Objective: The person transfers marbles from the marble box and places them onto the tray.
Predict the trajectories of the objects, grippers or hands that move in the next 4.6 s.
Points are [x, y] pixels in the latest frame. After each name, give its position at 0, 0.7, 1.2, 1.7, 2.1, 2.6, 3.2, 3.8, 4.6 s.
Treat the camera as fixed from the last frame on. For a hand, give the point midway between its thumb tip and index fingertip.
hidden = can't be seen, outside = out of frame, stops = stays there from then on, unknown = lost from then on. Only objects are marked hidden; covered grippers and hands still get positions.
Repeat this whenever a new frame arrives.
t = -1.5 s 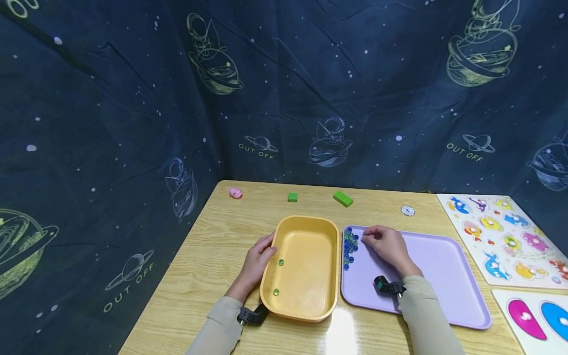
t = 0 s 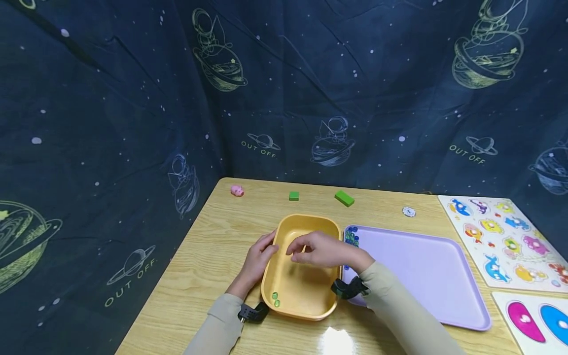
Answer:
green glass marble: [275, 295] [275, 295] [284, 281] [293, 266] [300, 254] [345, 227] [374, 224] [366, 238] hidden
right hand: [283, 257] [272, 288] [273, 304] [272, 286] [292, 255] [335, 227] [364, 223] [357, 236] [341, 223]

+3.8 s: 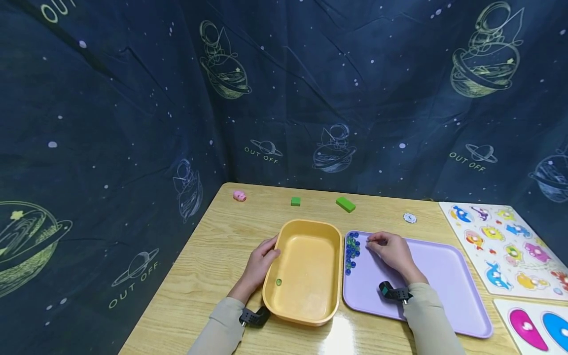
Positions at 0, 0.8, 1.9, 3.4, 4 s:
green glass marble: [279, 282] [279, 282] [276, 300] [355, 229] [370, 243]
right hand: [358, 241] [342, 227] [271, 299] [346, 230] [362, 243]

